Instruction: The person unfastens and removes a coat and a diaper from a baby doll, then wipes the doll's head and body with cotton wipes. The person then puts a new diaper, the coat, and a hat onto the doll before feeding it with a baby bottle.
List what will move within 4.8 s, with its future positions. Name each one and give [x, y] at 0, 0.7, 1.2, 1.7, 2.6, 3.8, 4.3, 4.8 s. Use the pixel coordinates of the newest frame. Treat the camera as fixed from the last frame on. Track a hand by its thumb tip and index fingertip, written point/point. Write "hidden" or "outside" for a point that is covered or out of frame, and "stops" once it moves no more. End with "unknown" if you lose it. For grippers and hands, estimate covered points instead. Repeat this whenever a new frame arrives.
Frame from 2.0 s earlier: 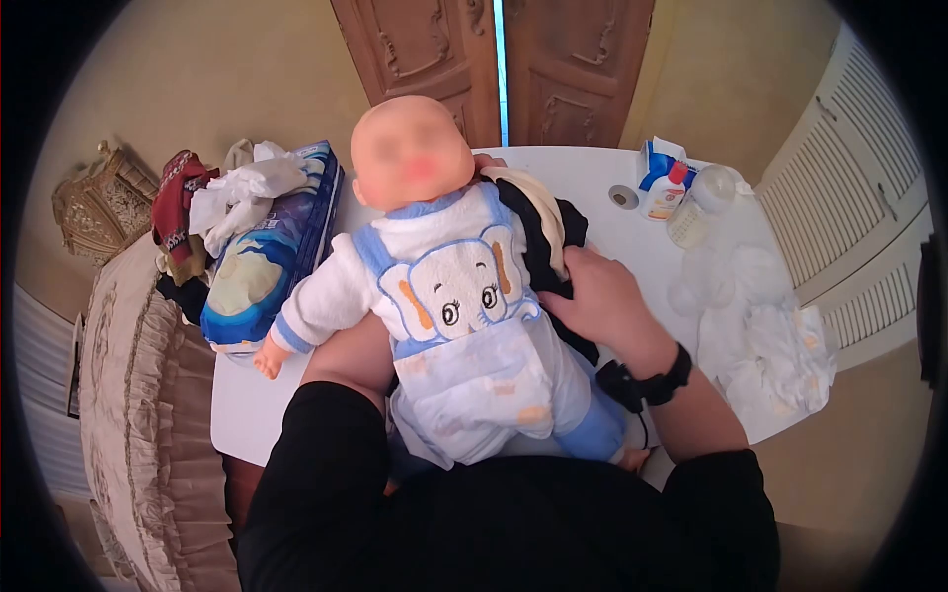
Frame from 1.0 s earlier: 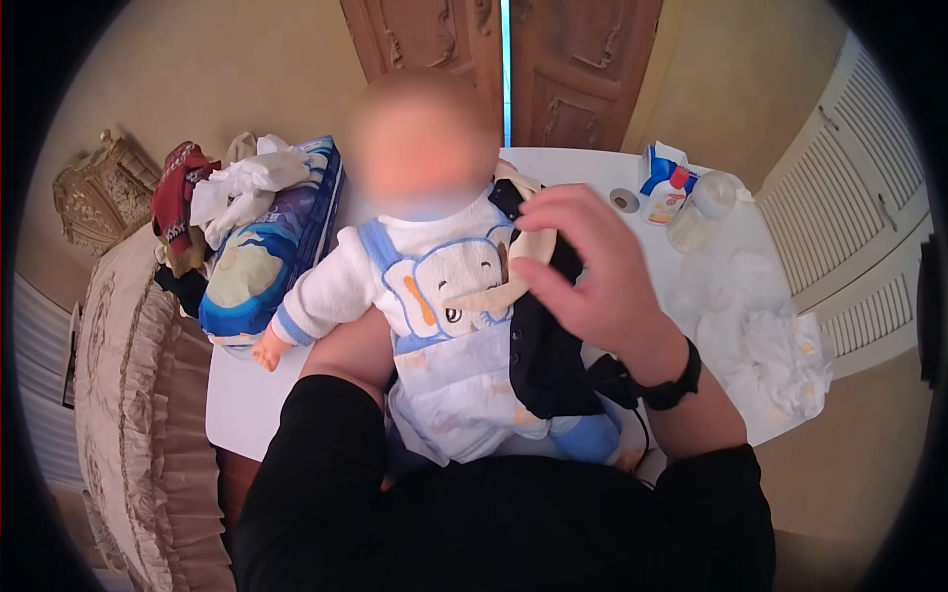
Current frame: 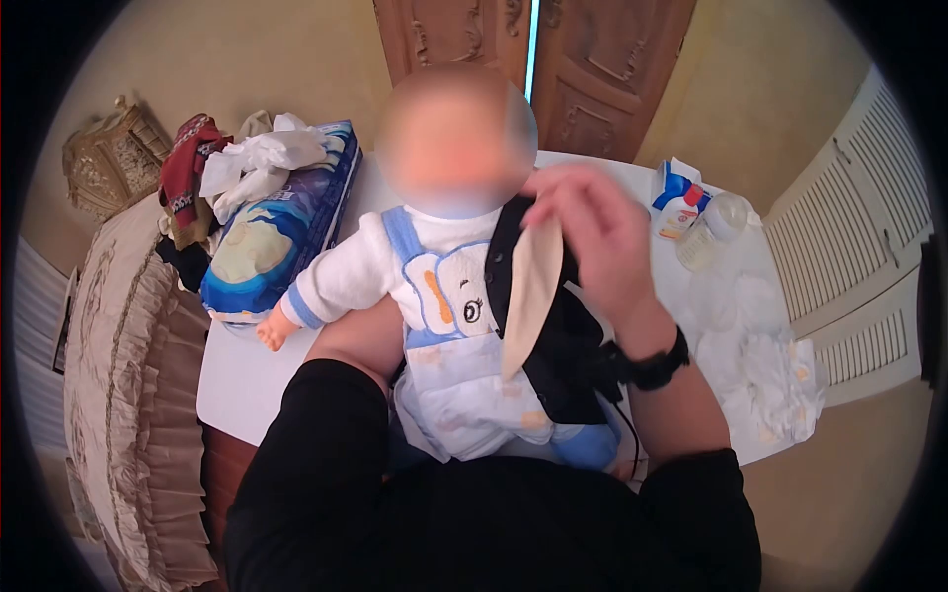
baby doll in blue and white overalls: [464, 303] [485, 294] [495, 302] [503, 304] [505, 300] [480, 308] [458, 317] [456, 313]
black coat with cream collar: [551, 303] [562, 305] [566, 313] [569, 320] [565, 308] [394, 326] [386, 315] [380, 319]
left hand: [489, 164]/[528, 175] [513, 155]/[536, 171] [505, 181]/[520, 194] [444, 216]/[449, 213] [365, 218]/[376, 200] [381, 239]/[390, 215] [373, 267]/[377, 257] [356, 287]/[355, 246]
right hand: [554, 201]/[536, 188] [530, 80]/[487, 118] [562, 104]/[516, 127] unknown

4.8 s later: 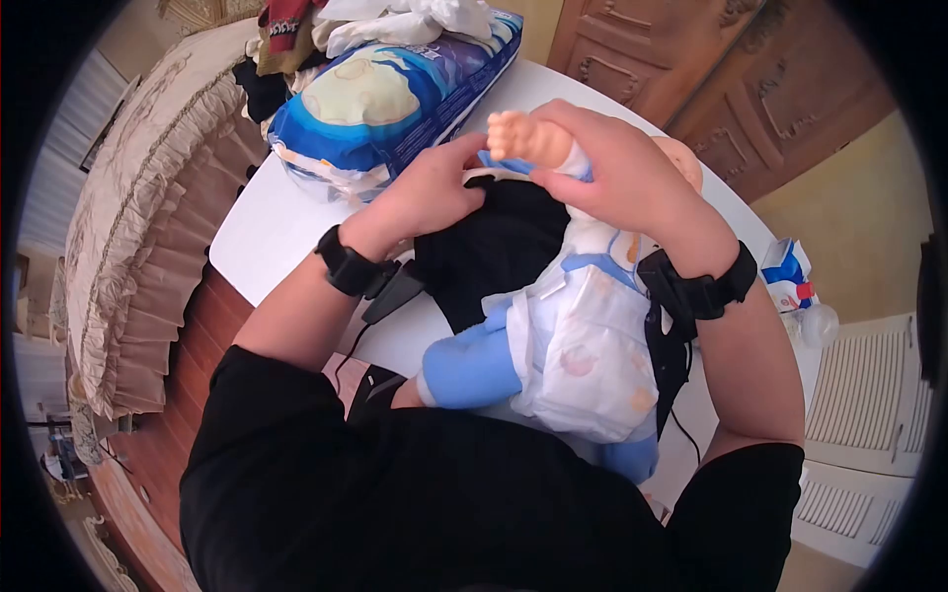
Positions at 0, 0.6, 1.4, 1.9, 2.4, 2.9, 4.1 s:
baby doll in blue and white overalls: [600, 289] [593, 284] [602, 279] [599, 278] [599, 272] [597, 268] [615, 276]
black coat with cream collar: [496, 244] [485, 245] [497, 232] [494, 217] [519, 225] [535, 201] [636, 232]
left hand: [480, 194]/[498, 148] [482, 169]/[497, 159] [494, 170]/[503, 130] [447, 132]/[465, 111] [486, 199]/[506, 163] [479, 190]/[460, 145] [493, 175]/[540, 144]
right hand: [542, 176]/[539, 131] [548, 186]/[538, 173] [518, 188]/[525, 124] [532, 196]/[528, 146] [563, 176]/[529, 153] [619, 163]/[571, 133] [691, 283]/[694, 263]

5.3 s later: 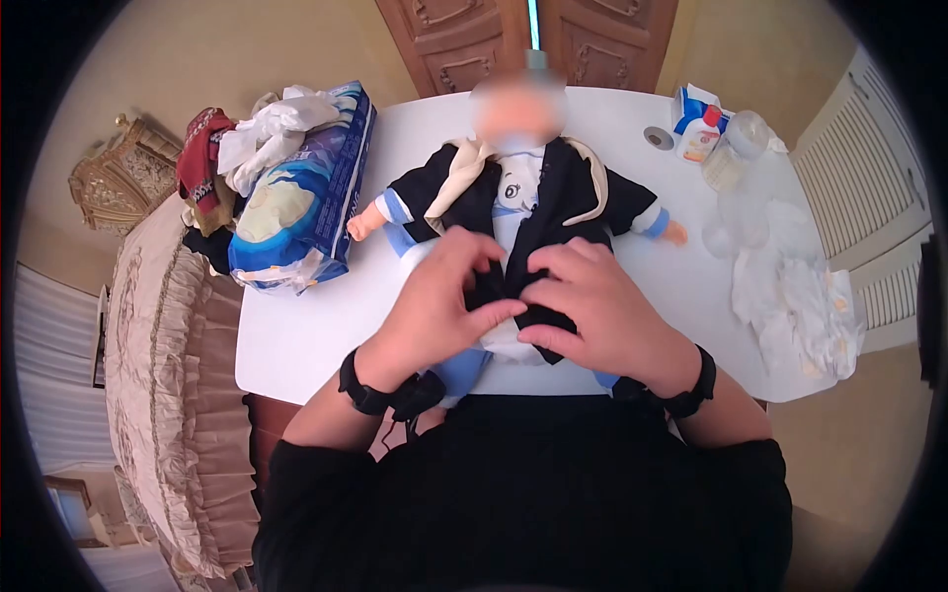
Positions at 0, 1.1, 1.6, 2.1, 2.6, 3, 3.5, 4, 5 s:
black coat with cream collar: [548, 215] [522, 191] [547, 223] [546, 240] [548, 248] [554, 235] [559, 236] stops
left hand: [506, 298]/[505, 250] [497, 149]/[539, 170] [498, 226]/[472, 186] [491, 213]/[495, 193] [490, 169]/[485, 152] [490, 173]/[492, 156] [482, 163]/[484, 147] [519, 150]/[517, 147] [518, 146]/[520, 144]
right hand: [532, 332]/[535, 300] [523, 269]/[505, 232] [566, 198]/[561, 165] [436, 184]/[431, 181] [516, 187]/[559, 184] [561, 174]/[570, 172] [561, 158]/[557, 154] [546, 155]/[549, 154] [535, 152]/[535, 154]

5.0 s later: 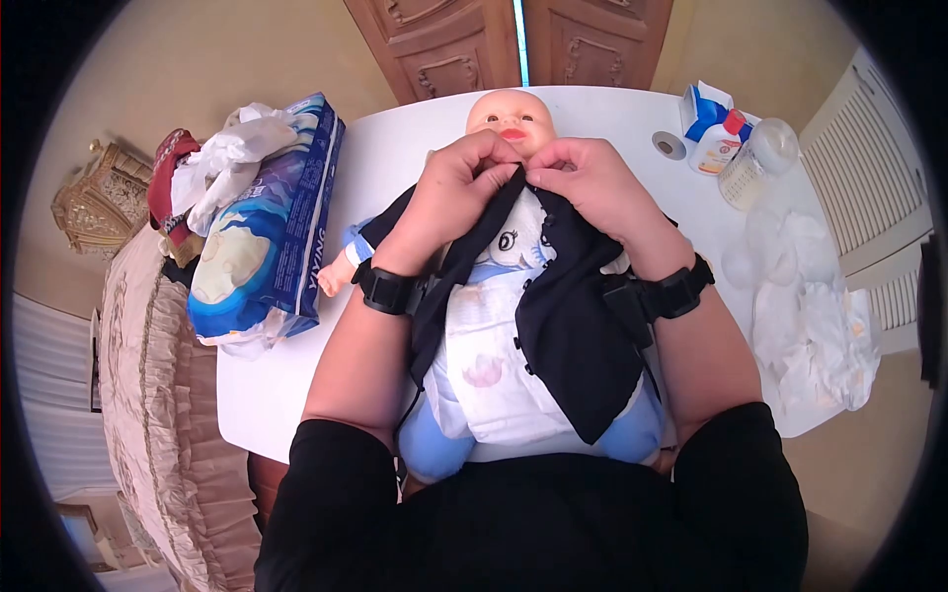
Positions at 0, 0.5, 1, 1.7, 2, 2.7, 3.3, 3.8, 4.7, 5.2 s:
left hand: [508, 169]/[510, 166] [516, 180]/[512, 171] [517, 181]/[511, 170] [522, 182]/[517, 170] [515, 184]/[511, 174] [514, 190]/[516, 179] [523, 185]/[514, 172] [523, 186]/[521, 171] [521, 177]/[522, 171] [521, 177]/[518, 172]

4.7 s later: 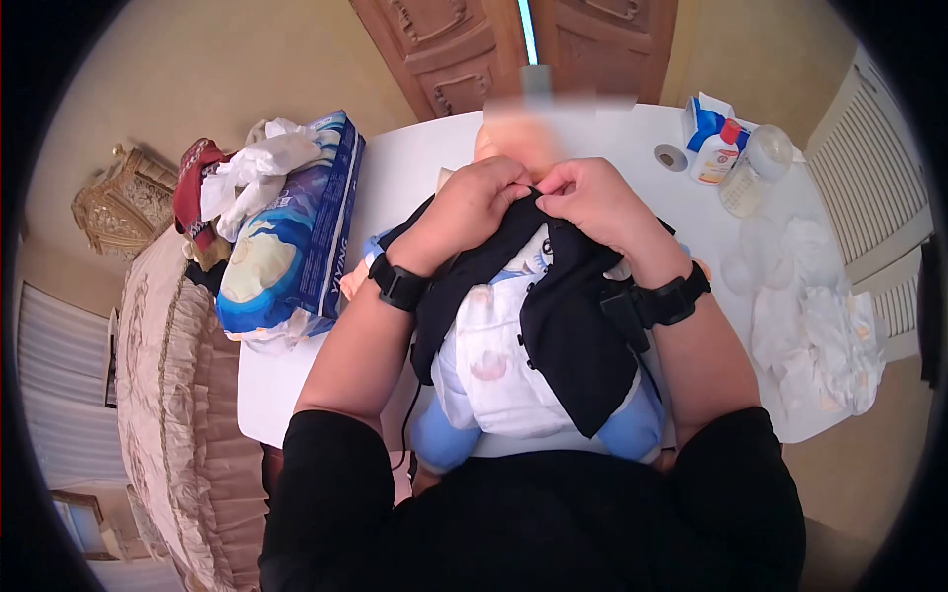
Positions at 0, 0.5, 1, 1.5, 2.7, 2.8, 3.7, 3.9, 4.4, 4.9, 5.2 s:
black coat with cream collar: [567, 274] [564, 271] [565, 272] [562, 285] [553, 293] [550, 293] stops
left hand: [524, 192]/[525, 186] [524, 192]/[521, 187] [487, 229]/[476, 218] [495, 250]/[492, 244] [507, 235]/[510, 233] [508, 234]/[514, 232] [496, 227]/[506, 237] [502, 238]/[508, 242] [517, 268]/[510, 254] [509, 242]/[512, 238] [508, 243]/[513, 238]
right hand: [539, 202]/[541, 198] [540, 198]/[538, 195] [552, 174]/[562, 186] [543, 234]/[552, 227] [540, 248]/[537, 243] [539, 245]/[536, 240] [526, 243]/[528, 238] [526, 247]/[526, 238] [561, 247]/[554, 241] [538, 241]/[540, 235] [533, 245]/[533, 237]

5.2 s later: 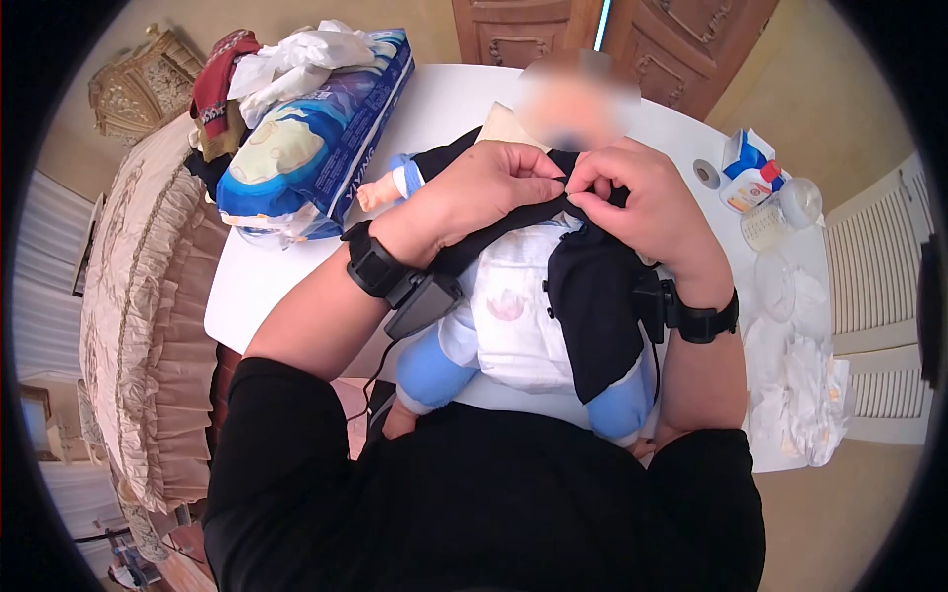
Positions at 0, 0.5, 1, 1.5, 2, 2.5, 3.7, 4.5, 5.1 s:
black coat with cream collar: [582, 244] [582, 243] [582, 241] [583, 246] [583, 254] [554, 226] [566, 245] stops
left hand: [558, 191]/[562, 189] [558, 196]/[563, 192] [556, 207]/[562, 194] [548, 206]/[544, 191] [546, 223]/[548, 206] [523, 276]/[520, 263] [536, 275]/[533, 270] [547, 275]/[543, 277] [548, 272]/[546, 272]
right hand: [584, 199]/[588, 191] [574, 201]/[578, 191] [574, 198]/[582, 185] [580, 190]/[587, 180] [592, 211]/[591, 207] [577, 265]/[569, 247] [564, 322]/[573, 288] [570, 300]/[577, 291] [570, 301]/[588, 299]

